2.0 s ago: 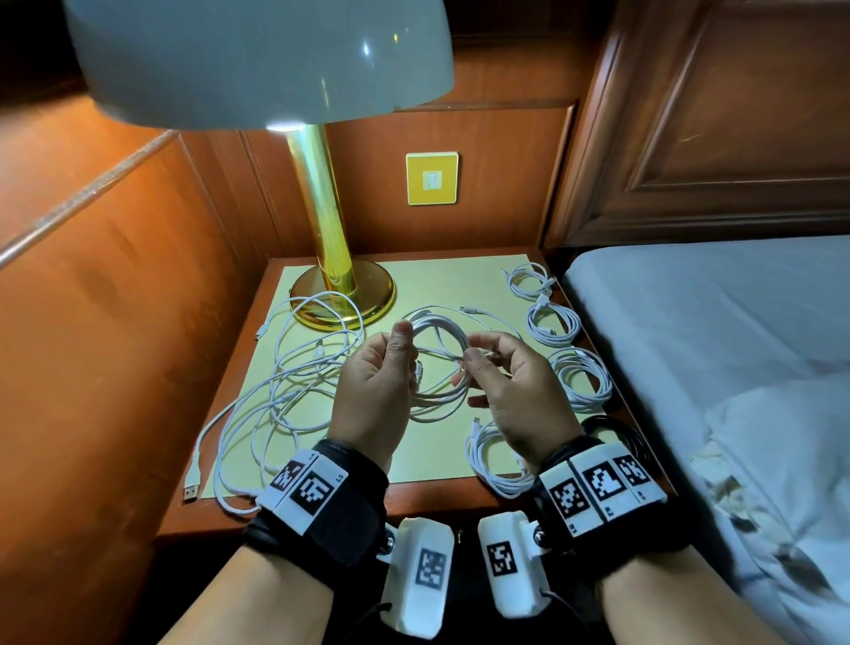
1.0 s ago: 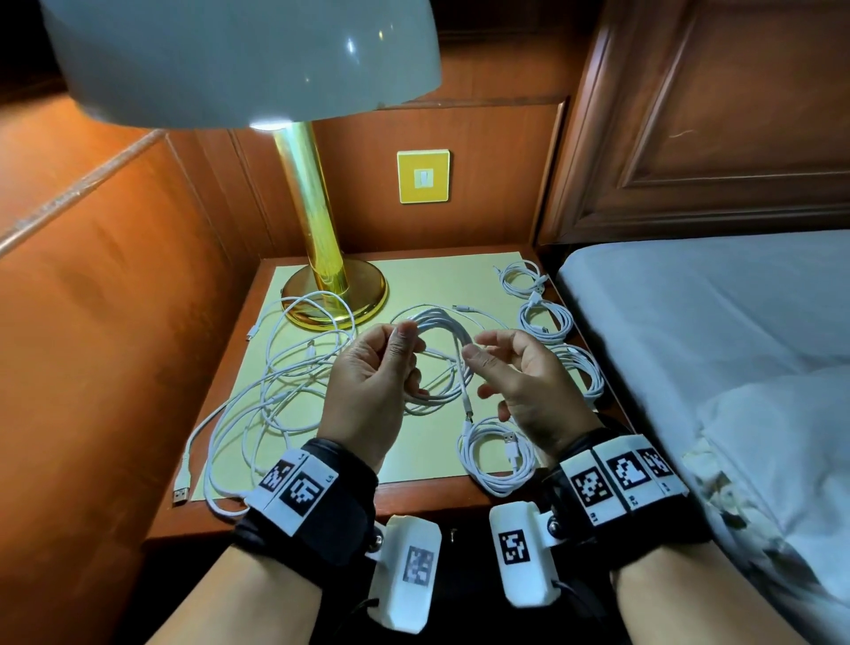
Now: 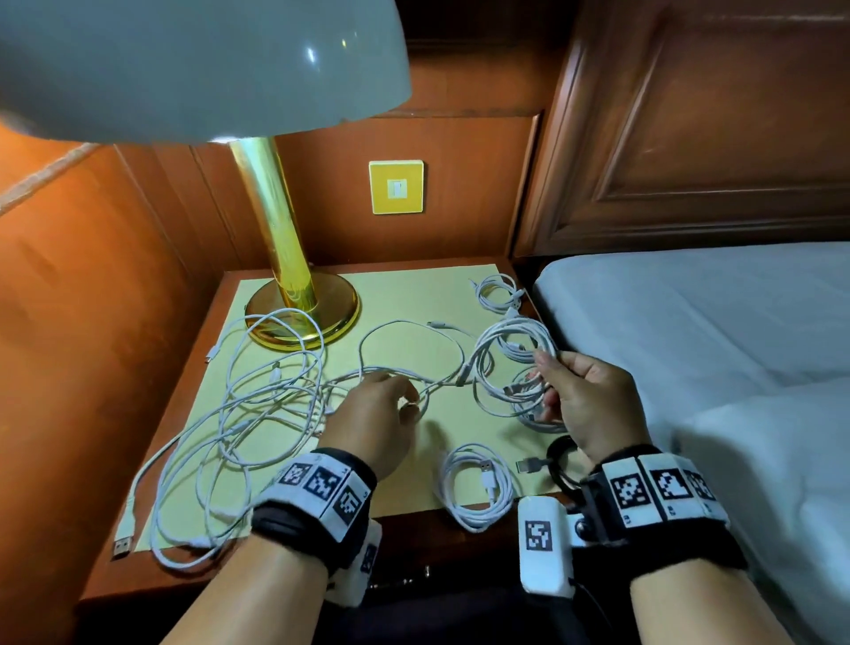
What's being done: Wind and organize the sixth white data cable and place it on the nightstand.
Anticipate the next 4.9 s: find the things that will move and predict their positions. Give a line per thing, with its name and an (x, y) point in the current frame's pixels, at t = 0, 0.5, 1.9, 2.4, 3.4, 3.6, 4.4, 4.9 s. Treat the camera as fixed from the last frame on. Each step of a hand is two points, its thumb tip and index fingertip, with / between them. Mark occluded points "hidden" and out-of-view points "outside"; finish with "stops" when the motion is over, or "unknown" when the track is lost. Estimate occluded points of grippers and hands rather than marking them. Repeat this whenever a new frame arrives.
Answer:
white data cable: (513, 366) (493, 371) (460, 390) (458, 399) stops
white data cable: (405, 356) (390, 338) (385, 336) (256, 350) (167, 445) (176, 445) (276, 430) (282, 500)
left hand: (415, 404)/(420, 399) (404, 402)/(414, 378) (371, 353)/(389, 333) (243, 335)/(225, 333) (166, 441)/(149, 446) (174, 435)/(160, 435) (150, 478)/(164, 403) (227, 545)/(294, 524)
right hand: (538, 350)/(532, 377) (517, 354)/(516, 374) (471, 357)/(478, 342) (381, 428)/(383, 394) (305, 377)/(300, 379) (303, 378)/(310, 377) (344, 371)/(329, 333) (378, 324)/(357, 316)

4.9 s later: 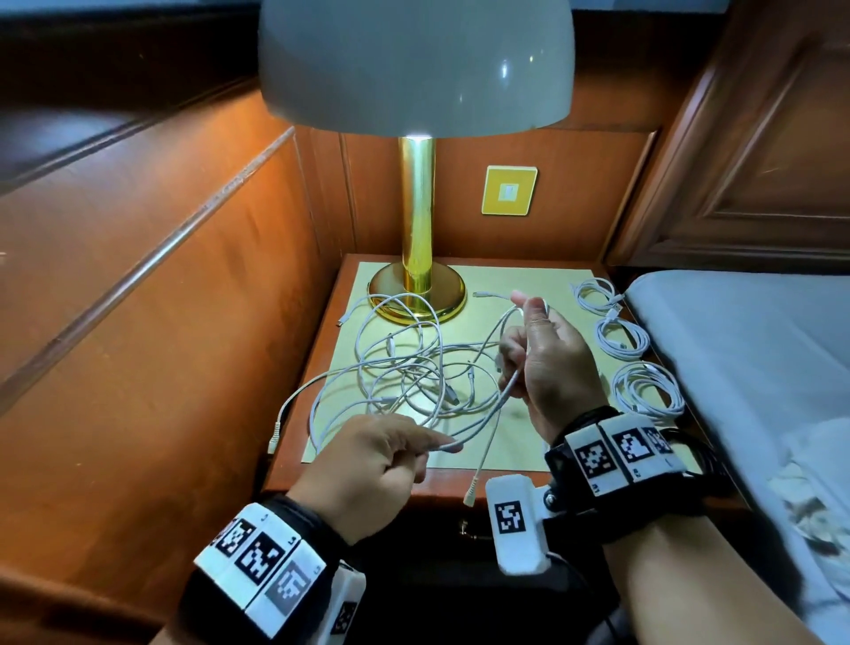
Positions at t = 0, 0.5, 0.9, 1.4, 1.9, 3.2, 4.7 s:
white data cable: (485, 412) (395, 409) (396, 415) (392, 435) (417, 410) (472, 420) outside
left hand: (409, 453)/(458, 448) (385, 364)/(414, 389) (375, 363)/(386, 367) (400, 386)/(396, 391) (370, 359)/(376, 354) (385, 426)/(377, 440) (829, 563)/outside
right hand: (535, 296)/(509, 290) (389, 440)/(394, 468) (400, 428)/(406, 452) (378, 450)/(396, 462) (444, 395)/(443, 376) (550, 373)/(513, 343) outside/(816, 471)

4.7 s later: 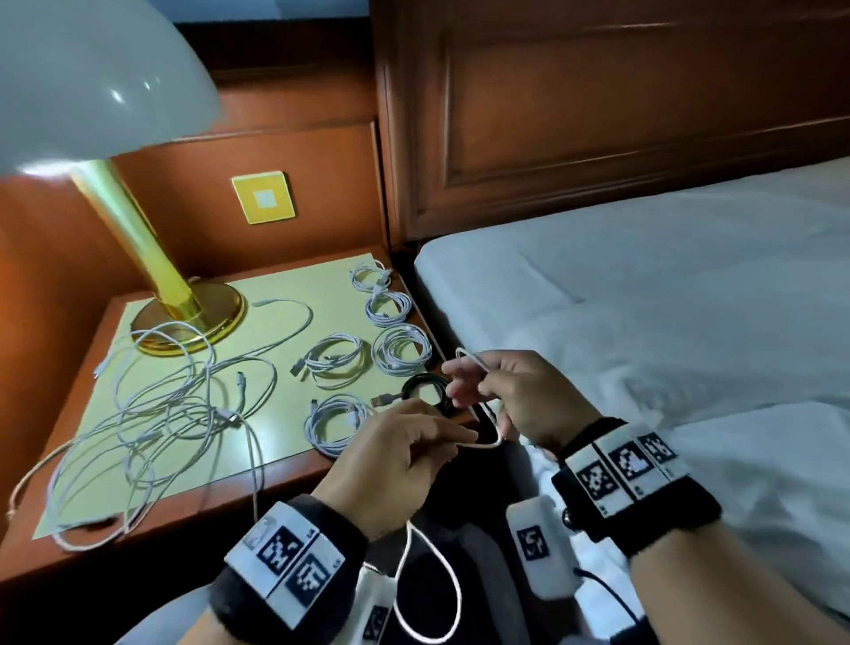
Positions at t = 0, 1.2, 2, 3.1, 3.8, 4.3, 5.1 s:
white data cable: (478, 439) (383, 416) (396, 414) (381, 409) (438, 369) (416, 416) (409, 430)
left hand: (451, 446)/(475, 436) (347, 369)/(366, 376) (364, 379)/(381, 365) (345, 370)/(362, 360) (354, 416)/(382, 402) (411, 462)/(406, 497) (414, 443)/(390, 400)
right hand: (487, 387)/(450, 379) (427, 367)/(420, 394) (427, 363)/(422, 399) (412, 393)/(391, 406) (483, 340)/(468, 367) (426, 400)/(416, 411) (434, 380)/(443, 429)

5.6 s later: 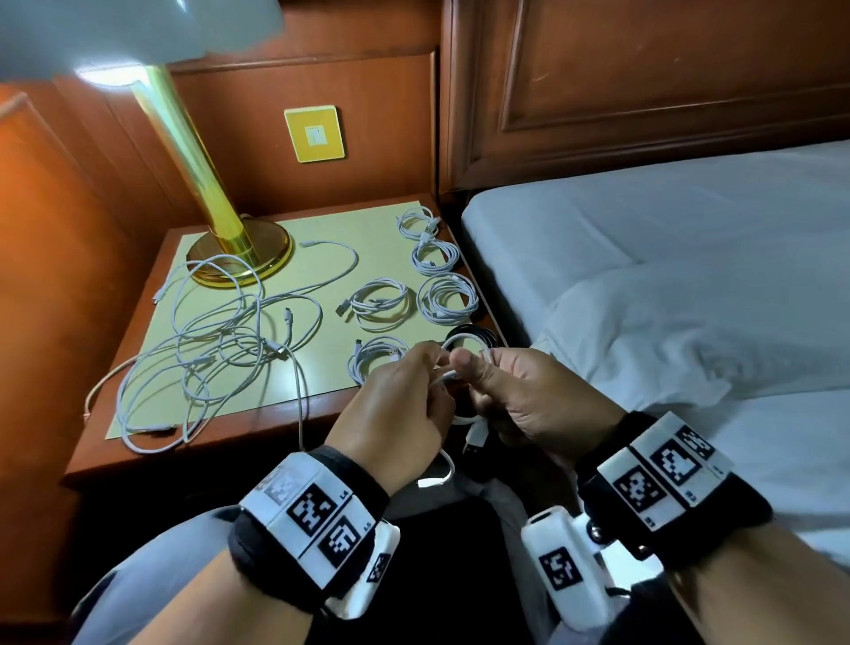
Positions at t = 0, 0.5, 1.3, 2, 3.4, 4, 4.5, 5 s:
white data cable: (462, 379) (464, 378) (500, 339) (506, 363) (456, 390) (456, 390) (453, 398) (507, 317)
left hand: (445, 384)/(451, 364) (450, 394)/(471, 359) (429, 457)/(470, 444) (457, 417)/(484, 410) (438, 366)/(428, 386) (444, 359)/(426, 391) (433, 377)/(417, 404) (356, 335)/(372, 327)
right hand: (457, 344)/(487, 392) (484, 328)/(499, 378) (538, 288)/(547, 330) (496, 332)/(502, 371) (469, 348)/(460, 384) (467, 347)/(450, 363) (464, 342)/(465, 395) (551, 279)/(552, 325)

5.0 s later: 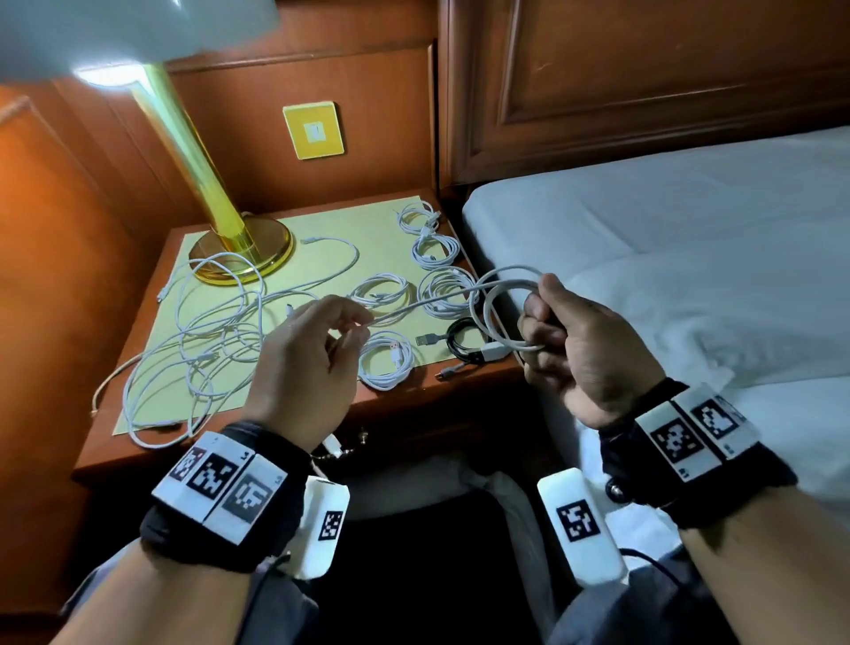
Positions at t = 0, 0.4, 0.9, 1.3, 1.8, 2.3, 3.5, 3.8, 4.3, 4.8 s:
white data cable: (505, 309) (484, 331) (453, 387) (449, 378) (446, 377) (427, 371) (465, 340) (469, 331) (456, 326) (445, 328)
left hand: (355, 329)/(371, 320) (446, 406)/(464, 396) (432, 350)/(423, 340) (430, 352)/(435, 354) (403, 337)/(416, 328) (399, 329)/(396, 334) (456, 380)/(434, 360) (450, 362)/(454, 361) (449, 346)/(439, 343) (434, 334)/(432, 340)
right hand: (549, 270)/(549, 315) (498, 304)/(487, 342) (459, 337)/(479, 385) (460, 327)/(481, 369) (469, 320)/(489, 365) (442, 331)/(437, 372) (495, 278)/(499, 329) (509, 273)/(500, 313) (496, 272)/(500, 315) (477, 283)/(465, 328)

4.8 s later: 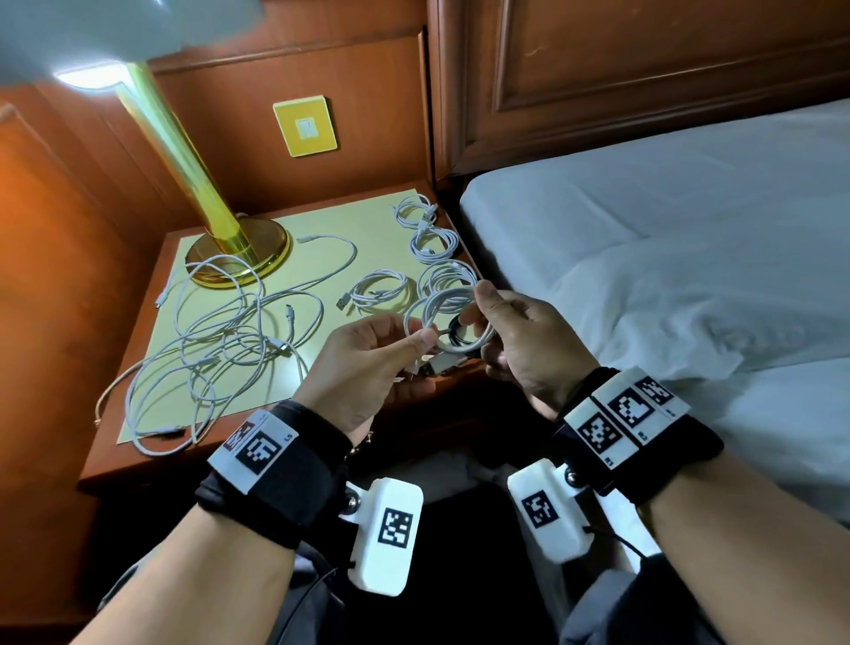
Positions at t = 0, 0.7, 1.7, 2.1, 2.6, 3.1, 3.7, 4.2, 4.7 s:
white data cable: (446, 323) (422, 334) (424, 309) (432, 328) (410, 319) (338, 222) (348, 239) (340, 235) (340, 235)
white data cable: (305, 285) (305, 285) (305, 285) (305, 285) (305, 285) (305, 285) (306, 264) (287, 257) (278, 247)
left hand: (436, 330)/(434, 336) (426, 329)/(428, 340) (414, 313)/(416, 323) (430, 314)/(429, 335) (335, 281)/(341, 303) (293, 281)/(293, 281) (302, 277)/(290, 286) (286, 255)/(285, 257) (267, 265)/(256, 246)
right hand: (478, 276)/(467, 322) (457, 313)/(455, 313) (456, 340)/(452, 324) (461, 313)/(459, 317) (454, 303)/(453, 314) (392, 215)/(389, 226) (395, 236)/(403, 239) (379, 221)/(392, 222) (284, 163)/(271, 160)

